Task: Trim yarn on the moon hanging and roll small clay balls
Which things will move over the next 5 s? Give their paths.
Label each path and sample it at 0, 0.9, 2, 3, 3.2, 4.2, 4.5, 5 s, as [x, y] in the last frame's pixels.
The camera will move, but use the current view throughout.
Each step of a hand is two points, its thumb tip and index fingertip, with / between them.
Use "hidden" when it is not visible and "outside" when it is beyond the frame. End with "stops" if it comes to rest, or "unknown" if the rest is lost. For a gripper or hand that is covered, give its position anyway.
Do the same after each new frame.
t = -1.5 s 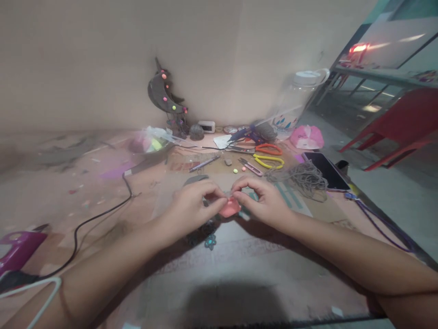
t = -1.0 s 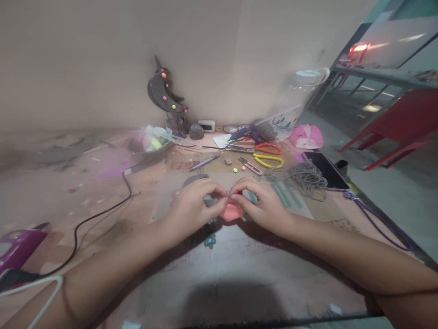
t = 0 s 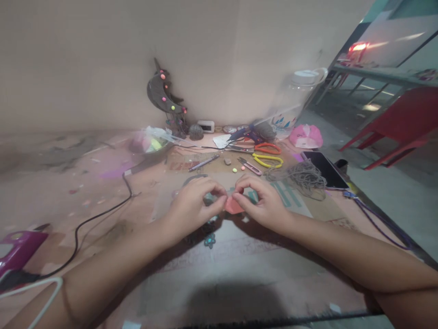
coral clay in clear plastic bag: [233, 205] [232, 203] [181, 147] hidden hidden [140, 147] stops
bright pink clay in clear plastic bag: [137, 143] [137, 143] hidden hidden hidden [232, 199] [231, 200] [221, 192]
left hand: [223, 198]/[223, 200] [222, 195]/[222, 198] [162, 142]/[162, 148] [151, 141]/[144, 141] [157, 142]/[151, 143] [222, 196]/[219, 202] [222, 203]/[219, 211] [226, 207]/[222, 214]
right hand: [233, 194]/[237, 198] [234, 193]/[237, 195] [240, 180]/[233, 181] [242, 173]/[236, 178] [252, 162]/[244, 167] [234, 185]/[230, 184] [233, 185]/[228, 185] [224, 203]/[228, 210]

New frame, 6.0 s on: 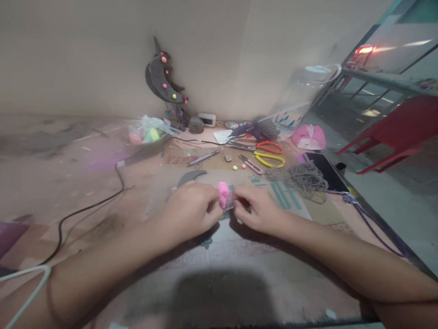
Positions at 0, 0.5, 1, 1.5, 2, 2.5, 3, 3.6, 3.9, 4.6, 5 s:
bright pink clay in clear plastic bag: [224, 194] [228, 186] [220, 191] [221, 196] [219, 193] [219, 193] [218, 197] [217, 195] [218, 200] [209, 185] [207, 185]
left hand: [219, 203]/[211, 213] [228, 211]/[225, 175] [220, 198]/[220, 185] [227, 202]/[223, 193] [223, 200]/[221, 194] [225, 198]/[222, 194] [227, 202]/[229, 201] [226, 203]/[228, 192] [228, 208]/[230, 202] [209, 191]/[217, 175] [213, 184]/[216, 177]
right hand: [236, 204]/[242, 209] [236, 189]/[240, 196] [238, 189]/[227, 189] [229, 202]/[227, 197] [228, 201]/[225, 196] [229, 196]/[229, 196] [234, 200]/[224, 195] [236, 199]/[227, 195] [234, 203]/[229, 200] [236, 184]/[232, 183] [237, 184]/[240, 177]

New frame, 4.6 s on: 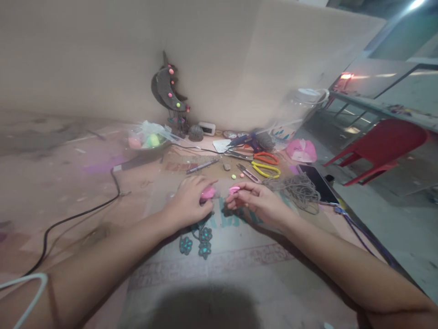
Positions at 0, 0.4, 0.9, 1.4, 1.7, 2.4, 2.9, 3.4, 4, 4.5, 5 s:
bright pink clay in clear plastic bag: [209, 194] [207, 194] [207, 193] [207, 192] [206, 191] [195, 177] [194, 174] stops
small pink clay ball: [234, 190] [240, 189] [244, 194] [248, 197] [250, 198] hidden hidden hidden hidden hidden [242, 205]
left hand: [209, 199]/[217, 183] [213, 193]/[215, 185] [212, 192]/[214, 185] [213, 197]/[212, 184] [213, 193]/[212, 184] [205, 178]/[204, 170] [201, 172]/[199, 167] stops
right hand: [238, 194]/[233, 193] [238, 193]/[240, 187] [240, 196]/[244, 200] [244, 196]/[235, 179] [245, 190]/[238, 186] [232, 190]/[220, 169] [227, 241]/[205, 208] [230, 246]/[207, 212] [229, 253]/[204, 213] [244, 242]/[226, 198] [246, 213]/[238, 201]

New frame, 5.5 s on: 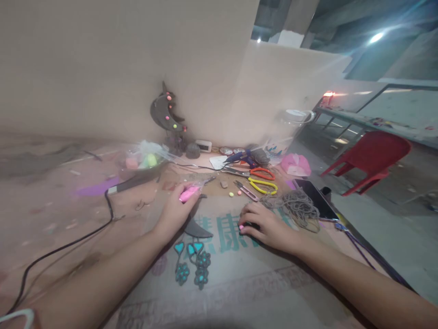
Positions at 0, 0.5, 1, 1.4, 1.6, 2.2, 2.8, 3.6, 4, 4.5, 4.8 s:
bright pink clay in clear plastic bag: [190, 193] [189, 193] [185, 192] [185, 191] [186, 192] [188, 192] [188, 191] [188, 191] [204, 201] [212, 212] [214, 215]
left hand: [198, 192]/[195, 187] [198, 191]/[195, 186] [194, 189]/[192, 186] [195, 189]/[193, 187] [195, 189]/[194, 187] [196, 190]/[194, 186] [197, 189]/[194, 186] [197, 190]/[194, 186] [209, 202]/[208, 187] [217, 217]/[216, 196] [220, 220]/[222, 204]
right hand: [241, 231]/[240, 229] [250, 216]/[238, 209] [222, 248]/[204, 215] [213, 255]/[194, 219] [231, 256]/[210, 216] [240, 283]/[215, 238] [235, 291]/[209, 246] [242, 241]/[241, 222] [232, 212]/[227, 199] [226, 216]/[219, 212] [223, 213]/[218, 216]

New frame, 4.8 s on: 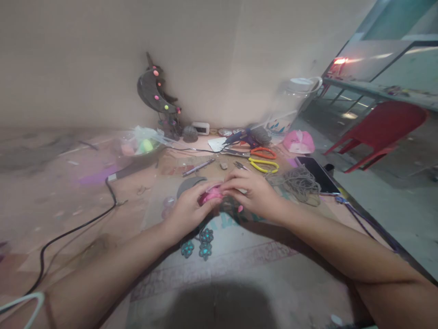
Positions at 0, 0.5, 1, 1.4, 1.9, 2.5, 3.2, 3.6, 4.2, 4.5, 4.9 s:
bright pink clay in clear plastic bag: [213, 195] [198, 185] [198, 183] [198, 183] [198, 183] [203, 189] [197, 181] [201, 185] [194, 179] [186, 173] [184, 173]
small pink clay ball: [240, 208] [241, 209] [230, 209] [227, 210] [228, 209] hidden hidden hidden hidden hidden hidden
left hand: [220, 199]/[221, 184] [202, 181]/[198, 162] [226, 213]/[236, 203] [225, 211]/[229, 206] [225, 212]/[231, 203] [212, 190]/[214, 184] [198, 181]/[194, 168] [198, 177]/[195, 168] [199, 176]/[192, 161] [187, 168]/[179, 157] [186, 169]/[180, 158]
right hand: [222, 192]/[218, 195] [242, 212]/[239, 203] [229, 213]/[229, 211] [226, 216]/[221, 208] [226, 209]/[224, 215] [237, 206]/[225, 204] [202, 227]/[184, 199] [220, 252]/[195, 216] [222, 266]/[194, 231] [229, 229]/[212, 193] [218, 226]/[201, 192]

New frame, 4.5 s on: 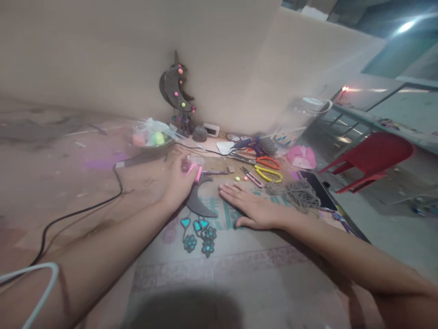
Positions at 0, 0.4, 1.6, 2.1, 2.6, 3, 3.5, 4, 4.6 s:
right hand: [232, 231]/[219, 193] [222, 226]/[208, 191] unknown

